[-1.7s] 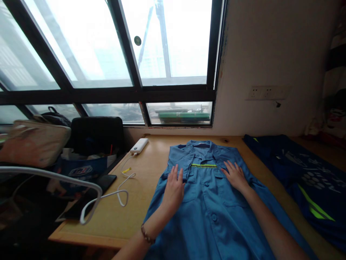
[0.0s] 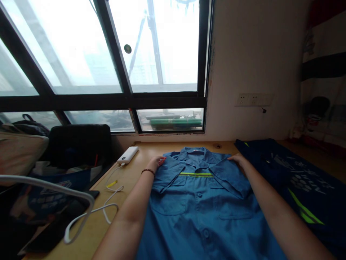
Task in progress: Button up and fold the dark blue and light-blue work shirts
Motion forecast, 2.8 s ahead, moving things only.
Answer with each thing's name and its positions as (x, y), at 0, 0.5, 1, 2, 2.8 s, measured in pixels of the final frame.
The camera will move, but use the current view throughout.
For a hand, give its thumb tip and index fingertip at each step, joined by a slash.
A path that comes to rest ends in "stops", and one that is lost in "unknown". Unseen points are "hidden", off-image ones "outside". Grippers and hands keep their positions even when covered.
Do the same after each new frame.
light-blue work shirt: (200, 202) (202, 184) (204, 184) (199, 193) (202, 207)
right hand: (227, 158)/(230, 158) (233, 127)/(235, 127) (256, 183)/(249, 181) (227, 218)/(219, 217) (270, 246)/(267, 242)

